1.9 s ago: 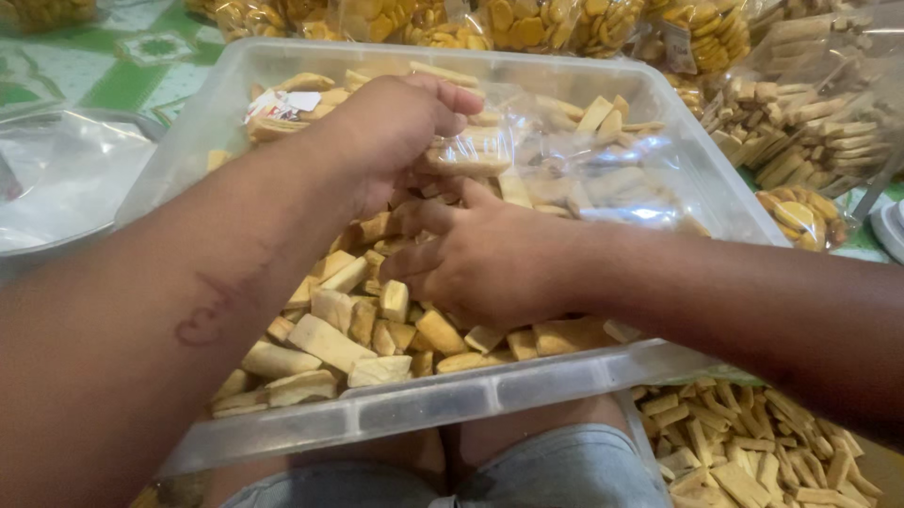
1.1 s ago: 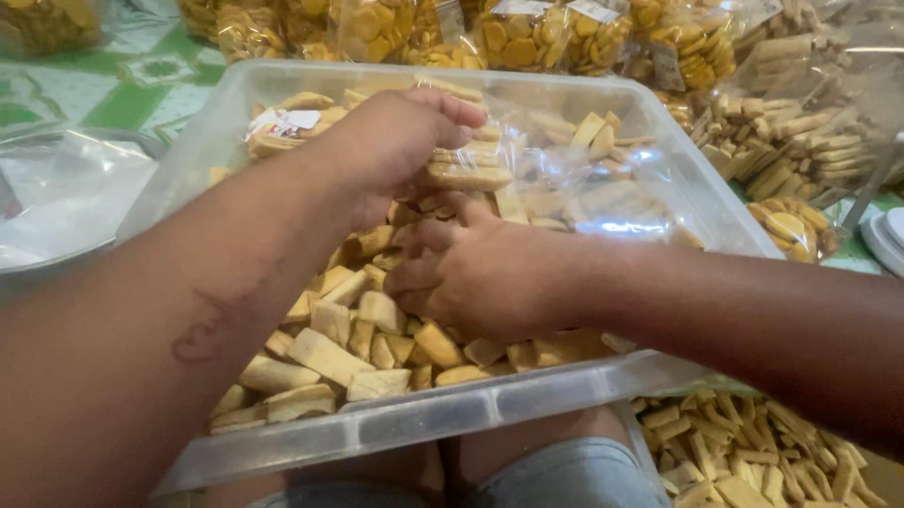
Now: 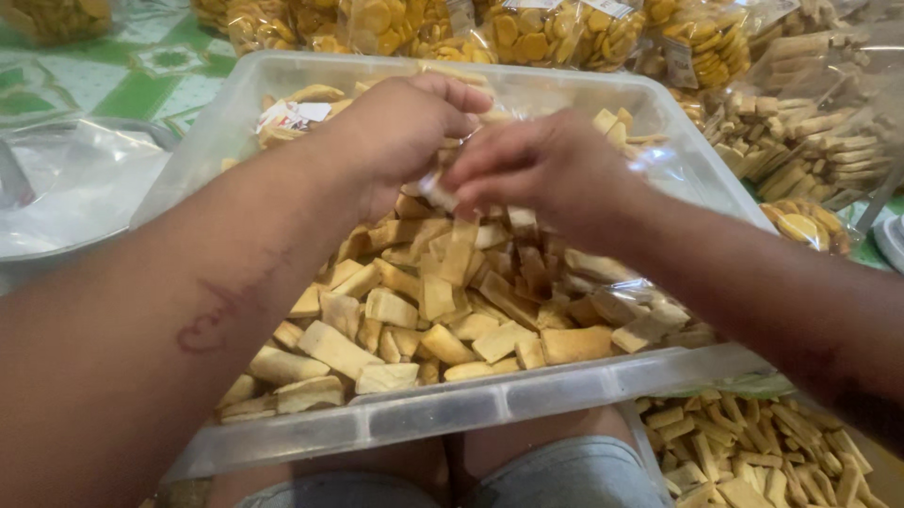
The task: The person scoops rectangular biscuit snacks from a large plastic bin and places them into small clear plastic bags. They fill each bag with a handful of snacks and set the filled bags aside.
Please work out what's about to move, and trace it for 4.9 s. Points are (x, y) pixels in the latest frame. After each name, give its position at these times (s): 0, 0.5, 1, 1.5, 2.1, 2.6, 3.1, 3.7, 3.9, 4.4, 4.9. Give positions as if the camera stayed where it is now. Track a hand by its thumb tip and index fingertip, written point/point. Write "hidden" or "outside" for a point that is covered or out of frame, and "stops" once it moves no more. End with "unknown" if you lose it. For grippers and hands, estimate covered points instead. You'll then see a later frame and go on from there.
clear plastic bag of stacked biscuits: (473, 130) (484, 103) (501, 98) (512, 113) (515, 121) (483, 178) (466, 175) (472, 175) (475, 173) (473, 165) (438, 139)
small white paper label: (435, 189) (472, 162) (505, 138) (535, 116) (520, 129) (479, 161) (476, 147) (469, 172) (467, 181) (462, 200) hidden
left hand: (469, 126)/(483, 108) (444, 115)/(463, 24) (476, 112)/(483, 21) (497, 145)/(534, 31) (494, 158)/(509, 31) (491, 150)/(476, 138) (478, 98)/(472, 99) (491, 97)/(479, 102) (496, 84)/(492, 90) (492, 92)/(484, 95) (437, 113)/(433, 96)
right hand: (464, 194)/(451, 186) (646, 48)/(647, 42) (602, 79)/(595, 81) (566, 104)/(549, 93) (550, 128)/(541, 125) (549, 123)/(526, 113) (518, 136)/(482, 122) (498, 174)/(486, 170) (489, 176)/(492, 157) (497, 172)/(477, 156) (553, 106)/(544, 92)

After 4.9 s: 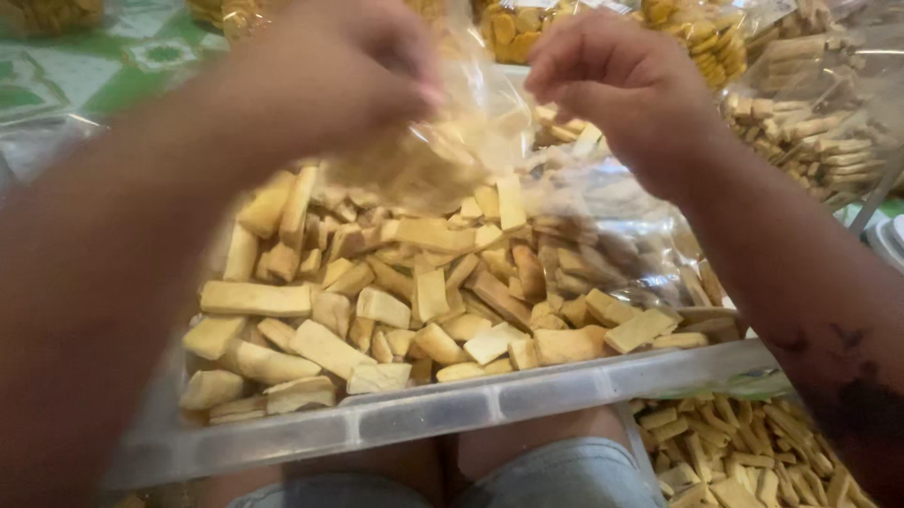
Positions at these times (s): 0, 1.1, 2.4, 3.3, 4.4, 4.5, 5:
small clear plastic bag: hidden (603, 209) (552, 120) (457, 70) (473, 144) (473, 138) (453, 136)
left hand: (430, 108)/(426, 90) (290, 136)/(254, 87) (471, 40)/(464, 76) (451, 44)/(461, 55) (488, 117)/(490, 123) (452, 89)/(462, 109) (442, 95)/(447, 87)
right hand: (547, 102)/(538, 88) (566, 128)/(568, 124) outside/(562, 10) (476, 196)/(441, 138) (439, 261)/(428, 164) (442, 260)/(444, 160) (470, 228)/(430, 177)

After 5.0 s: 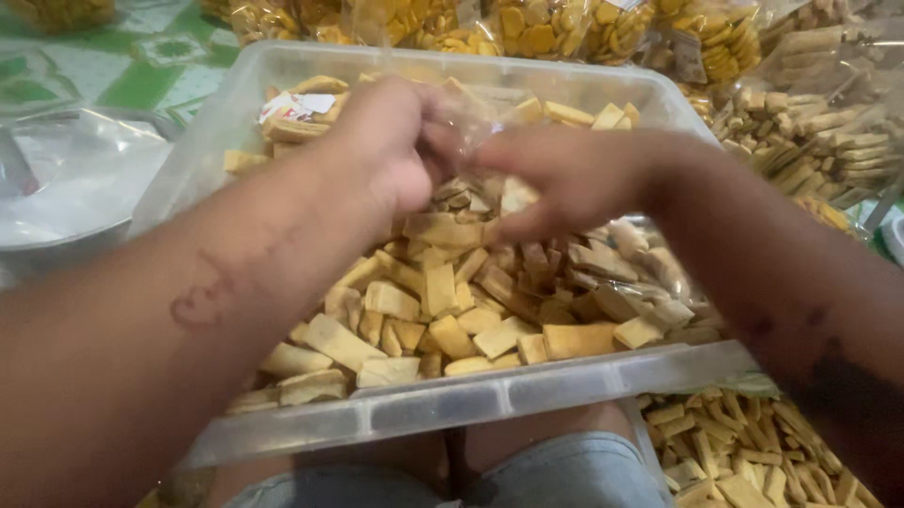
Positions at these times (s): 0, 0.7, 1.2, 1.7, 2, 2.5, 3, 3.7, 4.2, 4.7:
small clear plastic bag: (463, 130) (438, 115) (415, 146) (407, 175) (400, 178) (397, 171) (385, 151) (390, 149) (386, 163) (387, 170)
handful of rectangular biscuits: hidden (521, 120) (559, 84) (551, 117) (545, 117) (549, 109) (463, 235) (507, 151) (429, 273) (461, 234)
left hand: (453, 89)/(458, 81) (405, 9)/(424, 42) (406, 84)/(430, 84) (424, 101)/(438, 107) (426, 111)/(443, 115) (415, 90)/(422, 100) (399, 60)/(409, 63) (389, 75)/(389, 95) (391, 75)/(392, 94) (395, 99)/(389, 97)
right hand: (481, 222)/(441, 171) (539, 142)/(537, 120) (570, 85)/(567, 99) (553, 143)/(545, 122) (538, 135)/(554, 100) (568, 125)/(566, 113) (462, 270)/(417, 223) (495, 173)/(469, 157) (407, 328)/(383, 313) (436, 265)/(406, 254)

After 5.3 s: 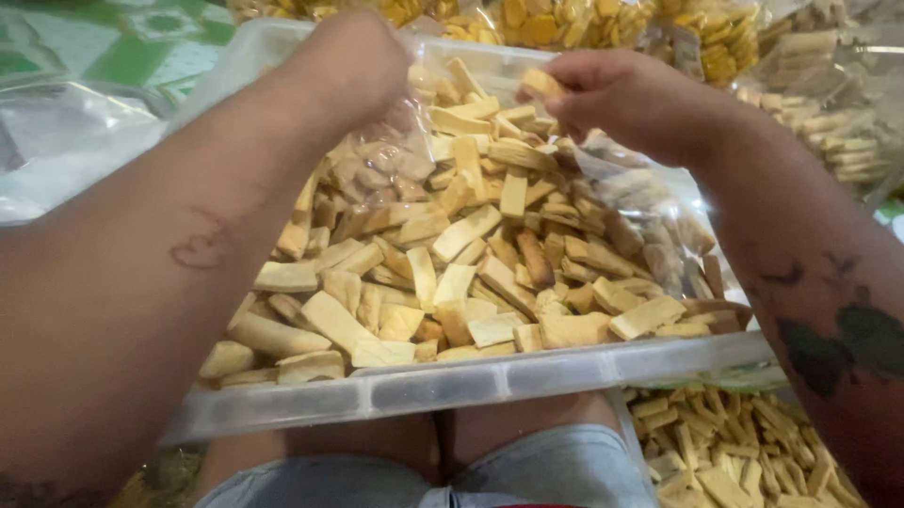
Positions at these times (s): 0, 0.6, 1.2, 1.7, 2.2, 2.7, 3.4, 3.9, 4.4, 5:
small clear plastic bag: (386, 158) (384, 155) (382, 155) (386, 153) (386, 148) (389, 153) (431, 67) (425, 41) (468, 72) (459, 94)
handful of rectangular biscuits: (541, 86) (504, 137) (508, 126) (511, 159) (494, 178) (478, 203) (500, 141) (524, 77) (534, 95) (500, 107)
left hand: (412, 53)/(407, 77) (416, 60)/(408, 93) (412, 79)/(412, 81) (412, 64)/(418, 76) (415, 57)/(419, 77) (418, 70)/(412, 95) outside (334, 22)/(354, 43) (437, 67)/(469, 76) (460, 73)/(468, 84)
right hand: (549, 104)/(534, 114) (507, 166)/(501, 125) (530, 145)/(517, 123) (516, 159)/(512, 149) (504, 198)/(467, 169) (506, 205)/(454, 189) (504, 161)/(482, 114) (546, 102)/(522, 77) (515, 120)/(532, 86) (484, 145)/(495, 78)

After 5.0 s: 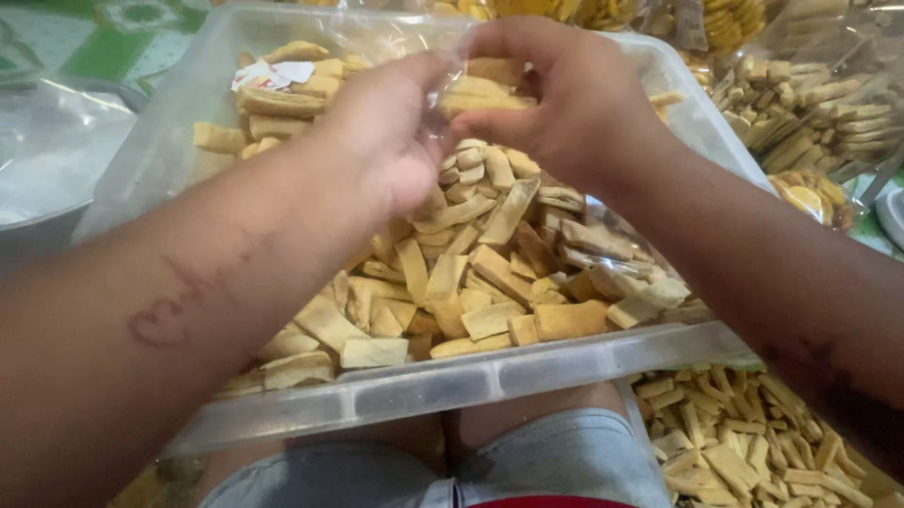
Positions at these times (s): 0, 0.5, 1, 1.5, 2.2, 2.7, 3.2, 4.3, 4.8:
small clear plastic bag: (441, 78) (450, 57) (485, 54) (513, 113) (491, 121) (453, 57) (463, 36) (474, 60) (476, 43)
handful of rectangular biscuits: (483, 90) (456, 69) (467, 60) (493, 120) (460, 136) (424, 76) (431, 47) (447, 85) (428, 60)
left hand: (441, 54)/(451, 66) (427, 0)/(436, 5) (440, 9)/(456, 53) (474, 71)/(495, 86) (475, 80)/(477, 89) (432, 8)/(440, 28) outside outside/(473, 23) outside/(438, 3)
right hand: (468, 132)/(477, 58) (456, 122)/(468, 35) (490, 91)/(498, 57) (556, 148)/(509, 98) (568, 122)/(551, 120) (544, 200)/(540, 181) unknown

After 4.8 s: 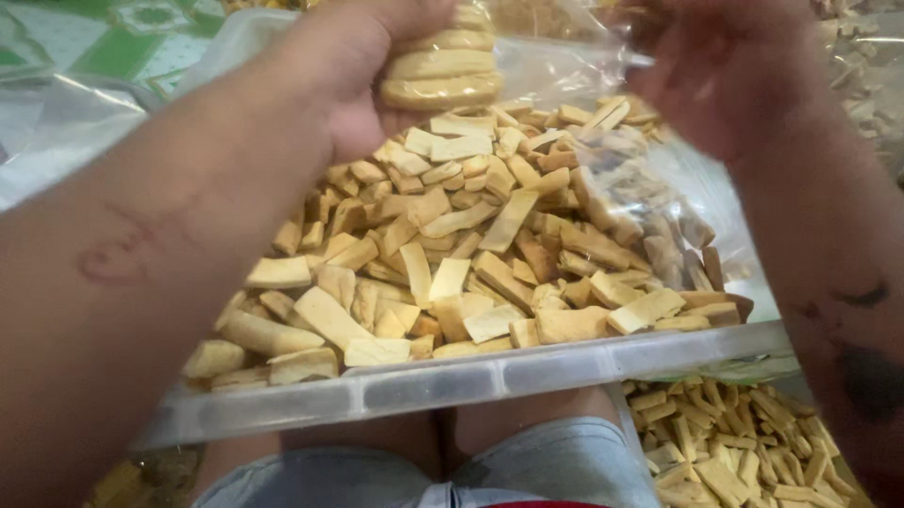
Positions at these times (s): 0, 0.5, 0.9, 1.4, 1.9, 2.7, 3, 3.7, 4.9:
small clear plastic bag: (487, 59) (497, 94) (501, 97) (505, 92) (498, 103) (479, 74) (492, 70) (503, 92) (478, 73)
handful of rectangular biscuits: (441, 73) (445, 107) (451, 114) (453, 112) (453, 128) (438, 98) (449, 94) (469, 114) (435, 103)
single rectangular biscuit: hidden hidden hidden hidden (596, 24) (598, 60) (593, 32) (528, 38) (445, 26)
left hand: (448, 0)/(452, 21) (460, 37)/(463, 51) (463, 45)/(469, 60) (466, 23)/(473, 54) (468, 52)/(471, 76) (425, 9)/(437, 44) (438, 7)/(449, 34) (486, 27)/(494, 56) (435, 10)/(447, 30)
right hand: (642, 10)/(634, 27) (607, 147)/(621, 89) (615, 146)/(611, 95) (591, 122)/(602, 115) (595, 35)/(594, 32) (641, 22)/(620, 35) (622, 42)/(596, 39) (575, 59)/(557, 68) (594, 115)/(578, 130)

